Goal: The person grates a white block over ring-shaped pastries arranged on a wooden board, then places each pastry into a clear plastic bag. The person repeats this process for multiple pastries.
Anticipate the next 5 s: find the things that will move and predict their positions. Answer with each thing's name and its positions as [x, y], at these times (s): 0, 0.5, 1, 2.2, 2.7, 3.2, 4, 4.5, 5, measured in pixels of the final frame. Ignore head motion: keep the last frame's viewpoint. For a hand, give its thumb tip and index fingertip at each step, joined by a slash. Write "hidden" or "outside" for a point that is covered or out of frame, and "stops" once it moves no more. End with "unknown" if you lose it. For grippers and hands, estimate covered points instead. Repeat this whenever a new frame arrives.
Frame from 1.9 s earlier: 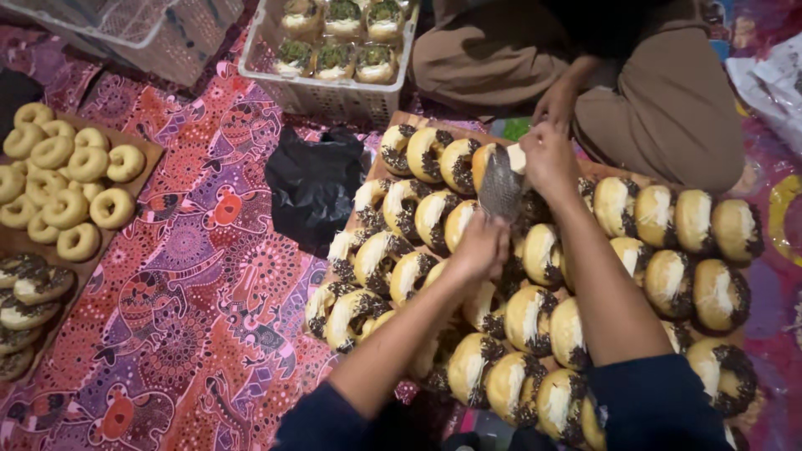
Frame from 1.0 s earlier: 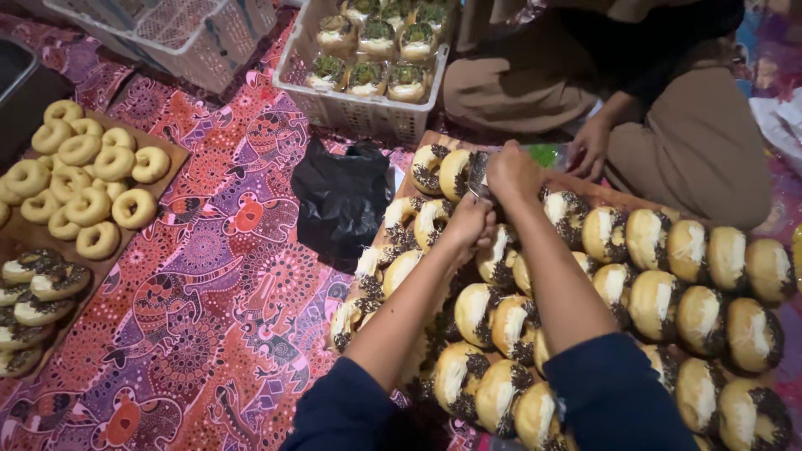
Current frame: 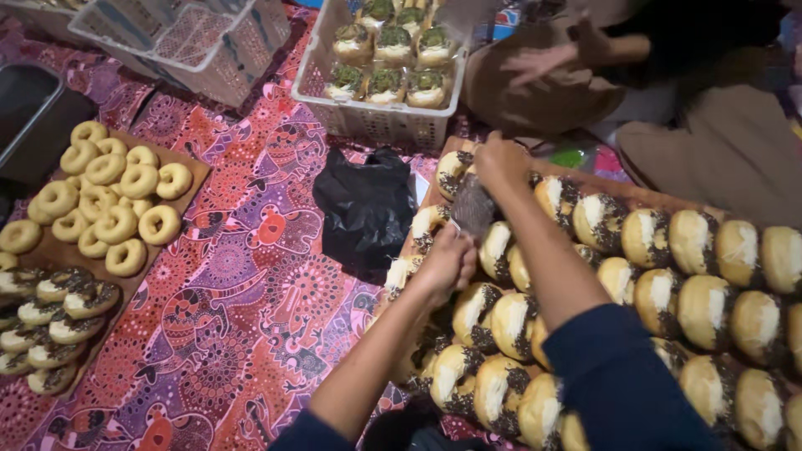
metal hand grater: [471, 207] [438, 171] [356, 283] outside outside outside stops
white cheese block: [516, 152] [508, 142] [500, 131] outside hidden hidden hidden hidden hidden
left hand: [470, 240]/[470, 236] [444, 192]/[440, 191] [338, 333]/[345, 327] outside outside outside outside outside outside
right hand: [483, 146]/[496, 140] [446, 139]/[456, 132] [501, 104]/[510, 105] outside outside outside outside outside outside

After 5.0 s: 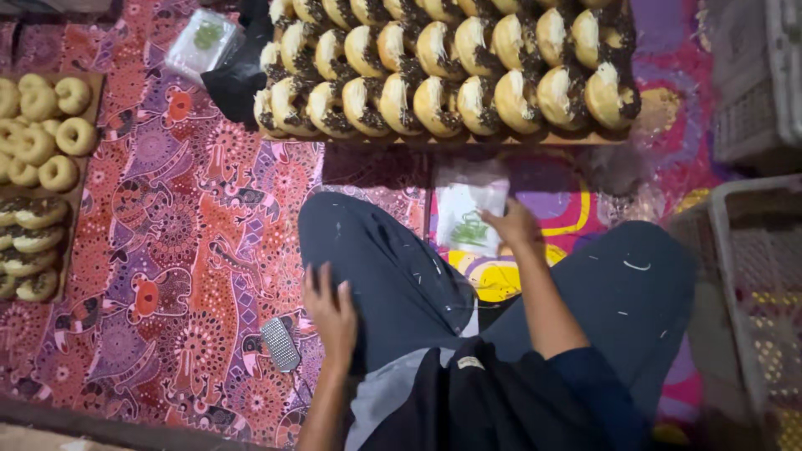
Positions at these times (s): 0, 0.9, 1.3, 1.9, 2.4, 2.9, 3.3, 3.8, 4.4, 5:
cream and chocolate donut: [612, 96] [612, 96] [612, 96] [643, 103] [622, 139] [623, 140] [622, 129] [560, 261] [531, 252] [499, 276]
clear plastic bag with green logo: hidden [464, 205] [431, 230] [366, 244] [378, 241] [379, 244] [389, 247] [486, 205] [524, 235] [499, 272]
left hand: [344, 285]/[323, 268] [449, 219]/[445, 173] [409, 211]/[430, 211] [348, 227]/[361, 217] [357, 226]/[377, 219] [361, 229]/[383, 225] [375, 226]/[397, 222] [459, 191]/[496, 189] [505, 227]/[525, 219] [478, 251]/[472, 227]
right hand: [478, 209]/[506, 188] [446, 203]/[457, 200] [433, 303]/[424, 256] [628, 114]/[717, 116] [621, 164]/[664, 101] [629, 172]/[706, 173] [583, 146]/[690, 151] [551, 295]/[692, 271] [519, 282]/[637, 228] [535, 244]/[528, 237]

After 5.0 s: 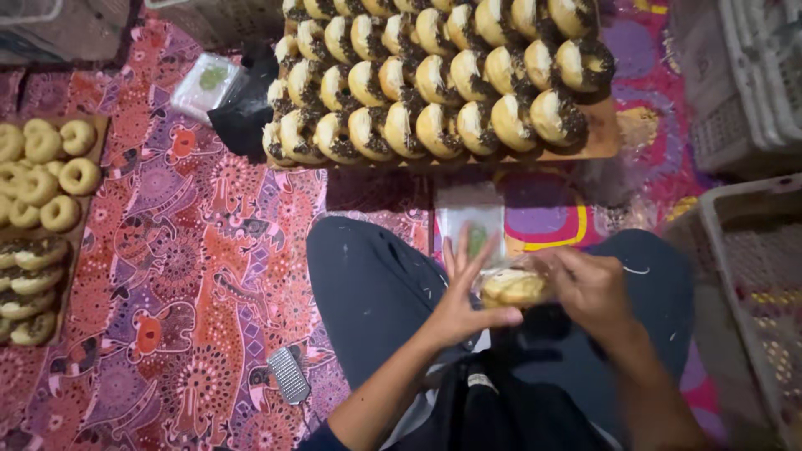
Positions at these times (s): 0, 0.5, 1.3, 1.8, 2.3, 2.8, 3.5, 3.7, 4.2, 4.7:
cream and chocolate donut: [513, 287] [505, 345] [371, 251] [354, 269] [539, 212] stops
clear plastic bag with green logo: [513, 282] [517, 337] [367, 246] [355, 270] [538, 212] stops
cream and chocolate donut: [558, 119] [558, 119] [558, 119] [558, 119] [558, 119] [558, 119] [558, 119] [558, 119] [589, 146] [539, 252]
clear plastic bag with green logo: hidden hidden hidden hidden hidden [468, 246] [411, 225] [424, 229] [432, 227] [478, 211]
left hand: [487, 266]/[478, 244] [494, 322]/[510, 314] [348, 259]/[355, 254] [339, 295]/[339, 289] [458, 255]/[449, 215] [453, 268]/[445, 222] [385, 212]/[408, 207] [404, 222]/[427, 215] [405, 226]/[430, 221] [444, 217]/[467, 210]
right hand: [543, 255]/[536, 249] [591, 274]/[598, 260] [412, 232]/[407, 233] [391, 260]/[397, 258] [549, 209]/[566, 200] [441, 233]/[455, 228] [559, 152]/[621, 133] [539, 131]/[624, 111] [546, 165]/[640, 155] [525, 289]/[642, 236]

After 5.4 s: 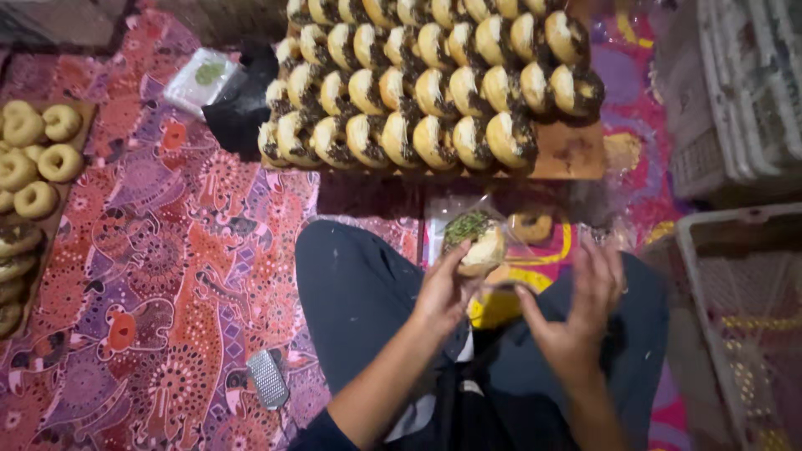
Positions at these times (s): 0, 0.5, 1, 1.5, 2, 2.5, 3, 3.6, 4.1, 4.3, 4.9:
cream and chocolate donut: [475, 243] [487, 311] [439, 343] [394, 289] [342, 269] [534, 219] stops
clear plastic bag with green logo: [474, 243] [481, 305] [437, 337] [388, 283] [340, 269] [534, 219] stops
cream and chocolate donut: [511, 139] [511, 139] [511, 139] [511, 139] [511, 139] [511, 139] [511, 139] [511, 139] [510, 137] [522, 144] [549, 156]
clear plastic bag with green logo: hidden hidden hidden hidden hidden hidden [457, 246] [440, 256] [388, 267] [381, 265] [405, 221]
left hand: [467, 247]/[479, 241] [474, 291]/[491, 292] [449, 352]/[451, 346] [366, 273]/[385, 269] [324, 301]/[327, 300] [427, 278]/[425, 257] [431, 254]/[429, 218] [409, 232]/[428, 228] [350, 253]/[382, 244] [340, 253]/[371, 240] [366, 220]/[404, 207]
right hand: [526, 285]/[581, 248] [511, 308]/[498, 284] [517, 350]/[496, 279] [429, 252]/[415, 259] [384, 268]/[386, 272] [537, 222]/[558, 216] [433, 236]/[441, 233] [443, 308]/[435, 275] [489, 152]/[566, 121] [509, 167]/[570, 107] [525, 169]/[614, 167]

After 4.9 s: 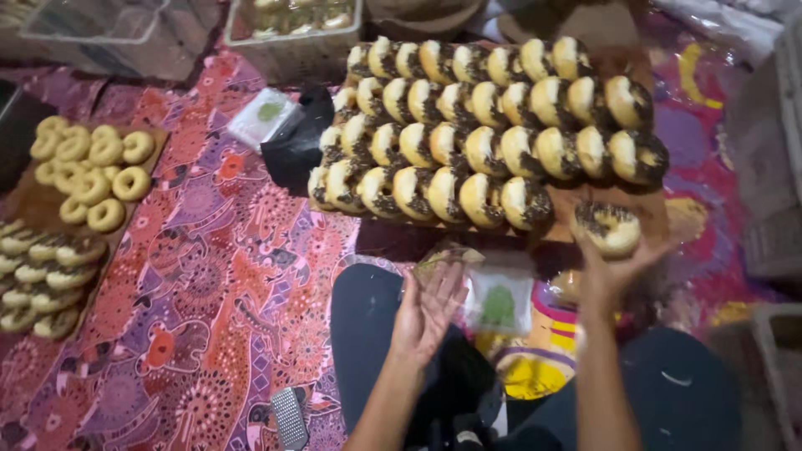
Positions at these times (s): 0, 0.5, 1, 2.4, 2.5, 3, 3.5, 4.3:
cream and chocolate donut: [576, 295] [576, 295] [576, 295] [576, 295] [576, 295] [576, 295] [576, 295] [582, 312]
clear plastic bag with green logo: [576, 295] [576, 295] [576, 295] [576, 295] [576, 295] [576, 295] [576, 295] [582, 312]
cream and chocolate donut: [568, 287] [568, 287] [568, 287] [568, 287] [568, 287] [568, 287] [568, 287] [588, 302]
clear plastic bag with green logo: [568, 287] [568, 287] [568, 287] [568, 287] [568, 287] [568, 287] [568, 287] [588, 302]
cream and chocolate donut: [606, 228] [520, 314] [517, 285] [458, 428] outside [416, 342] [379, 345] [593, 291]
clear plastic bag with green logo: [445, 276] [484, 290] [521, 285] [469, 415] [485, 447] [423, 338] [386, 348] [584, 292]
left hand: [405, 271]/[444, 260] [450, 285]/[470, 266] [510, 283]/[533, 275] [451, 394]/[463, 398] [492, 430]/[500, 422] [377, 327]/[384, 328] [358, 373]/[361, 366] [558, 285]/[556, 280]
right hand: [577, 234]/[680, 242] [513, 340]/[623, 290] [535, 330]/[638, 279] [579, 408]/[576, 337] [533, 439]/[517, 380] [452, 302]/[440, 305] [422, 336]/[423, 327] [578, 295]/[575, 288]

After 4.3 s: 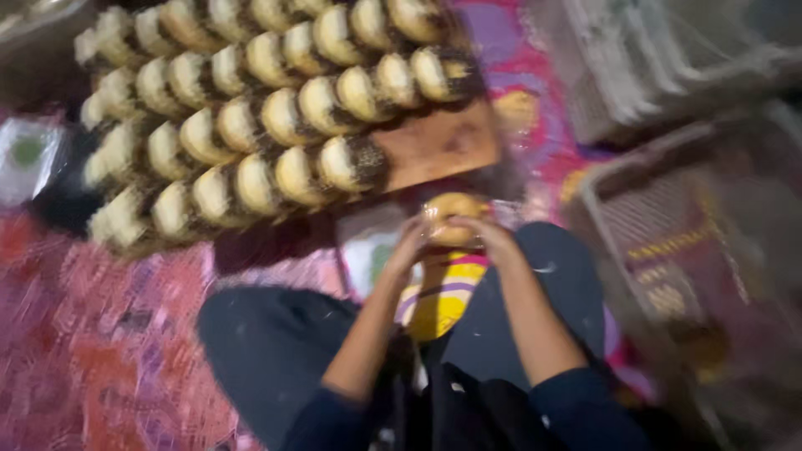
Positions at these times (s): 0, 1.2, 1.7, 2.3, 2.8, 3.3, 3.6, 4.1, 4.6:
cream and chocolate donut: [352, 163] [352, 163] [352, 163] [366, 152] [417, 161] [394, 291] [401, 289] [390, 288] [374, 254]
clear plastic bag with green logo: hidden hidden [378, 257] [318, 280] [313, 288] [351, 261] [340, 262] [375, 260] [379, 246]
left hand: [429, 215]/[429, 210] [365, 270]/[353, 240] [351, 250]/[324, 221] [275, 278]/[307, 259] [268, 288]/[307, 257] [304, 272]/[336, 247] [339, 275]/[334, 245] [356, 257]/[363, 246] [374, 254]/[396, 245]
right hand: [447, 218]/[446, 211] [425, 254]/[412, 227] [364, 248]/[372, 244] [370, 173]/[414, 108] [396, 187]/[467, 158] [405, 314]/[478, 224] [412, 310]/[489, 224] [404, 311]/[470, 224] [418, 288]/[435, 243]

